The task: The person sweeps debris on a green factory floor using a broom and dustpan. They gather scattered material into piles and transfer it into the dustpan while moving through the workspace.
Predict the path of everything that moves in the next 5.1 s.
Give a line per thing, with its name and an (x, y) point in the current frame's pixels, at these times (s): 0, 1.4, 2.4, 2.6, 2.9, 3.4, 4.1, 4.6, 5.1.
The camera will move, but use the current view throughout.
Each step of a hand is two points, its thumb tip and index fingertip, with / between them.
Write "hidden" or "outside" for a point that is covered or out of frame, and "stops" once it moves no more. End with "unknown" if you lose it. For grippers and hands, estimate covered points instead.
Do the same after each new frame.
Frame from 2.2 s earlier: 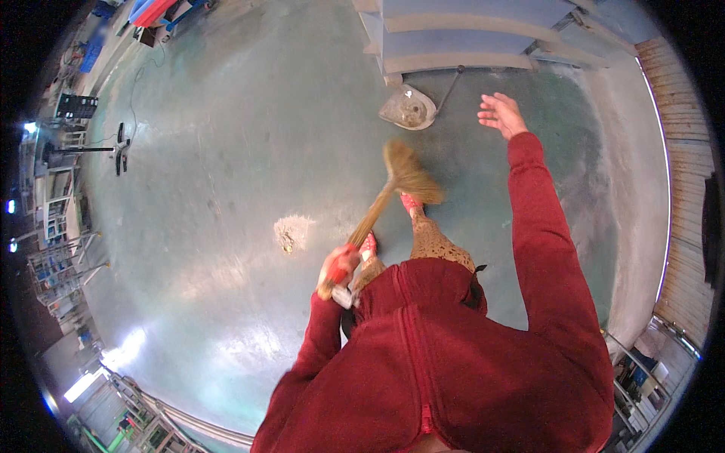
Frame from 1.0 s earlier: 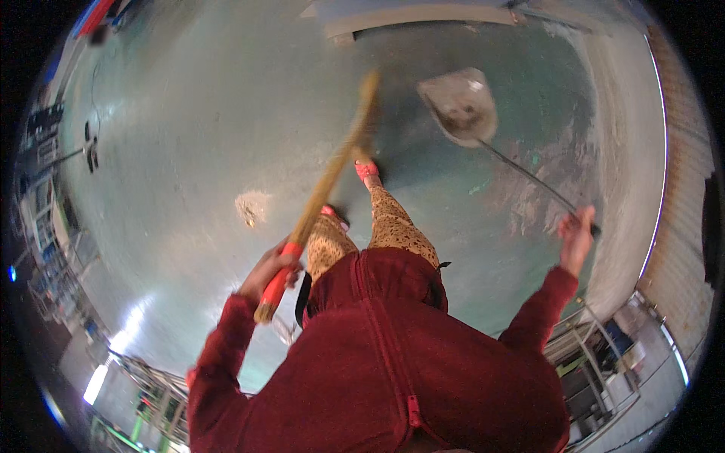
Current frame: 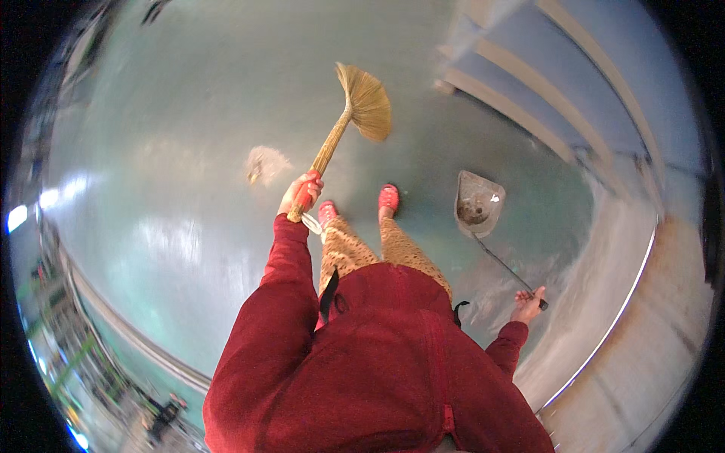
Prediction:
straw broom with red grip: (341, 127) (220, 274) (266, 227) (263, 197) (259, 176) (249, 196) (260, 166) (248, 191) (244, 200)
long-handled gray dustpan: (478, 210) (286, 172) (260, 126) (260, 124) (262, 121) (268, 118) (270, 115) (273, 111) (275, 98)
left hand: (314, 175)/(316, 175) (237, 327)/(238, 306) (301, 235)/(303, 236) (304, 212)/(305, 212) (296, 211)/(299, 206) (289, 220)/(288, 217) (299, 197)/(298, 192) (287, 253)/(288, 246) (281, 215)/(280, 216)
right hand: (546, 289)/(535, 292) (346, 89)/(362, 96) (262, 88)/(265, 83) (265, 87)/(266, 83) (269, 87)/(271, 82) (278, 86)/(278, 82) (278, 87)/(279, 83) (283, 79)/(284, 76) (293, 63)/(295, 59)

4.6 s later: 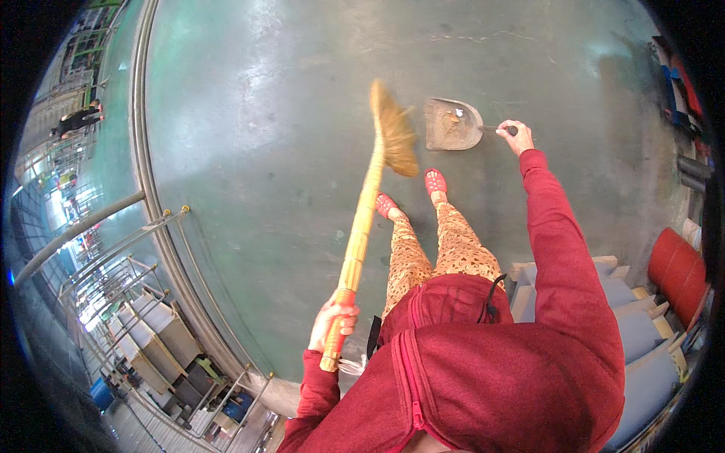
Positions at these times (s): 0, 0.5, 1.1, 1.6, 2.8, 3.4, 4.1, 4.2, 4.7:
straw broom with red grip: (369, 198) (350, 170) (404, 175) (373, 71) (420, 112) (461, 91) (518, 149) (513, 164) (467, 80)
long-handled gray dustpan: (457, 126) (472, 126) (486, 125) (494, 132) (504, 160) (514, 168) (516, 184) (516, 190) (515, 192)
left hand: (348, 308)/(349, 290) (363, 235)/(359, 225) (355, 278)/(363, 256) (345, 144)/(345, 125) (392, 177)/(391, 154) (398, 134)/(401, 122) (467, 165)/(472, 154) (463, 174)/(468, 163) (392, 115)/(398, 92)
right hand: (499, 131)/(502, 128) (521, 140)/(525, 139) (531, 149)/(534, 147) (522, 163)/(524, 164) (526, 211)/(529, 212) (528, 242)/(529, 243) (514, 253)/(514, 254) (514, 252)/(514, 254) (512, 259)/(512, 261)

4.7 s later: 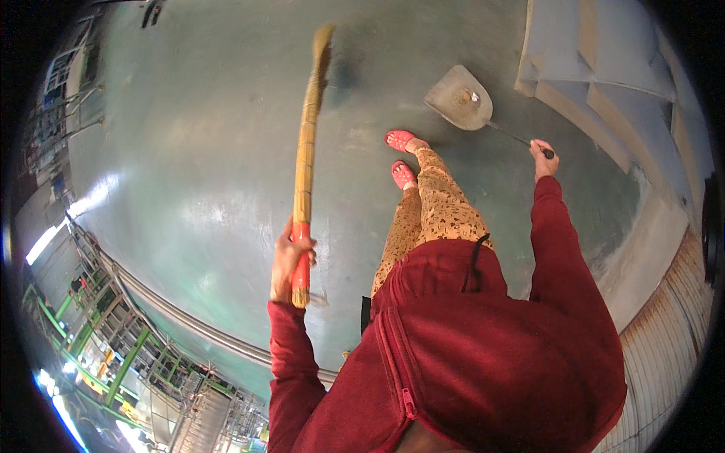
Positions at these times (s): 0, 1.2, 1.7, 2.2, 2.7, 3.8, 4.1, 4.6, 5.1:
straw broom with red grip: (307, 147) (396, 108) (390, 30) (392, 88) outside (313, 284) (304, 315) (309, 305) (215, 289)
long-handled gray dustpan: (463, 101) (486, 112) (461, 94) (464, 107) (480, 131) (488, 161) (461, 127) (335, 111) (210, 132)
left hand: (312, 240)/(302, 215) (330, 207)/(335, 184) (379, 92)/(372, 76) (331, 157)/(343, 146) (337, 37)/(336, 34) (327, 343)/(326, 320) (336, 331)/(338, 329) (314, 303)/(317, 303) (233, 299)/(234, 299)
right hand: (532, 142)/(534, 141) (530, 165)/(531, 166) (511, 148)/(513, 149) (519, 157)/(521, 158) (511, 203)/(510, 205) (542, 186)/(541, 186) (512, 110)/(511, 113) (382, 58)/(389, 61) (209, 85)/(220, 86)

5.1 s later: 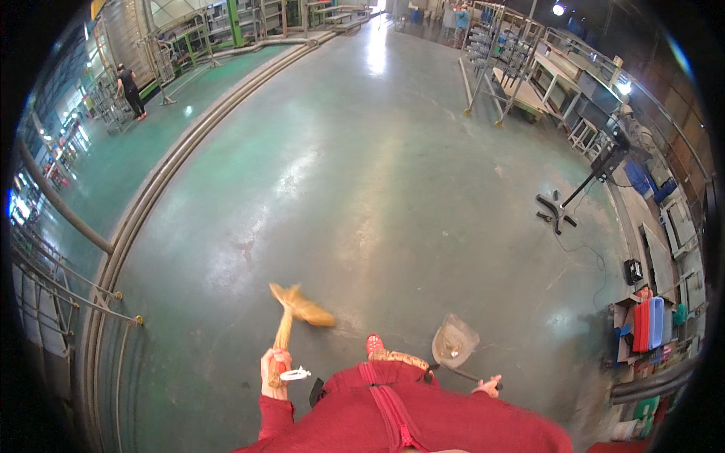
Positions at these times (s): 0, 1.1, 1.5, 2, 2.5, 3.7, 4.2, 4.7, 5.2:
straw broom with red grip: (287, 319) (273, 190) (258, 149) (256, 117) (276, 72) (296, 44) (282, 42) (287, 44) (310, 30)
long-handled gray dustpan: (453, 344) (400, 204) (392, 156) (365, 108) (345, 83) (337, 52) (340, 43) stops
left hand: (274, 349)/(276, 352) (264, 192)/(264, 195) (263, 148)/(263, 150) (267, 113)/(267, 113) (277, 74)/(277, 76) (296, 45)/(296, 46) (289, 42)/(289, 43) (293, 44)/(294, 44) (309, 31)/(309, 32)
right hand: (500, 375)/(493, 376) (448, 206)/(444, 214) (431, 150)/(429, 157) (386, 98)/(386, 105) (352, 73)/(353, 78) (339, 46)/(340, 49) (340, 39)/(340, 42) (354, 33)/(354, 36) (357, 29)/(357, 32)

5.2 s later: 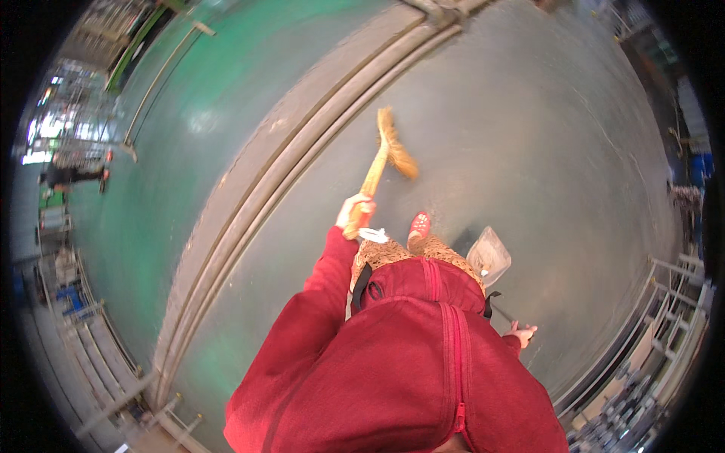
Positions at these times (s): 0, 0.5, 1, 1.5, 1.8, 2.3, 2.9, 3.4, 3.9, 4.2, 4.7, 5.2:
straw broom with red grip: (378, 165) (341, 163) (467, 66) (542, 19) (518, 14) (558, 20) outside outside outside outside outside outside
long-handled gray dustpan: (487, 259) (529, 210) (545, 184) (574, 154) (595, 125) (605, 89) (608, 72) (603, 57) (608, 47) (611, 49) (611, 46) (612, 36)
left hand: (364, 198)/(363, 200) (342, 172)/(341, 175) (480, 81)/(478, 83) (536, 27)/(534, 28) (525, 26)/(523, 27) (564, 27)/(565, 29) (571, 8)/(569, 9) outside outside outside (590, 3)/(589, 4) outside
right hand: (537, 327)/(527, 324) (562, 287)/(553, 285) (579, 250)/(569, 252) (612, 207)/(604, 211) (630, 167)/(622, 170) (640, 132)/(634, 133) (642, 103)/(638, 105) (640, 85)/(637, 87) (646, 72)/(642, 73) (646, 72)/(642, 72) (644, 68)/(641, 69) (642, 57)/(639, 58)

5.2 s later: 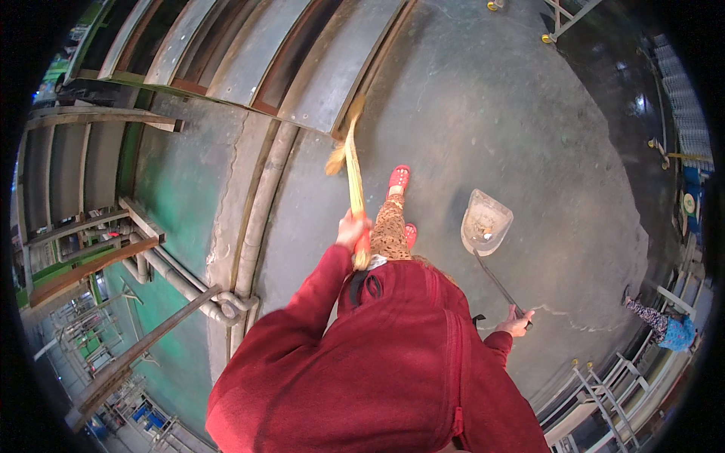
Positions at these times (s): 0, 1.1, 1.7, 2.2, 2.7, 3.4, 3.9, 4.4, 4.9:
straw broom with red grip: (353, 176) (457, 57) (459, 17) outside outside outside outside outside outside
long-handled gray dustpan: (485, 225) (508, 167) (527, 121) (524, 76) (516, 34) outside outside outside outside
left hand: (371, 220)/(366, 210) (434, 82)/(433, 84) (465, 39)/(464, 40) outside outside outside outside outside outside
right hand: (534, 312)/(525, 311) (566, 236)/(557, 240) (568, 169)/(559, 176) (561, 112)/(554, 120) (567, 62)/(562, 72) outside outside outside unknown

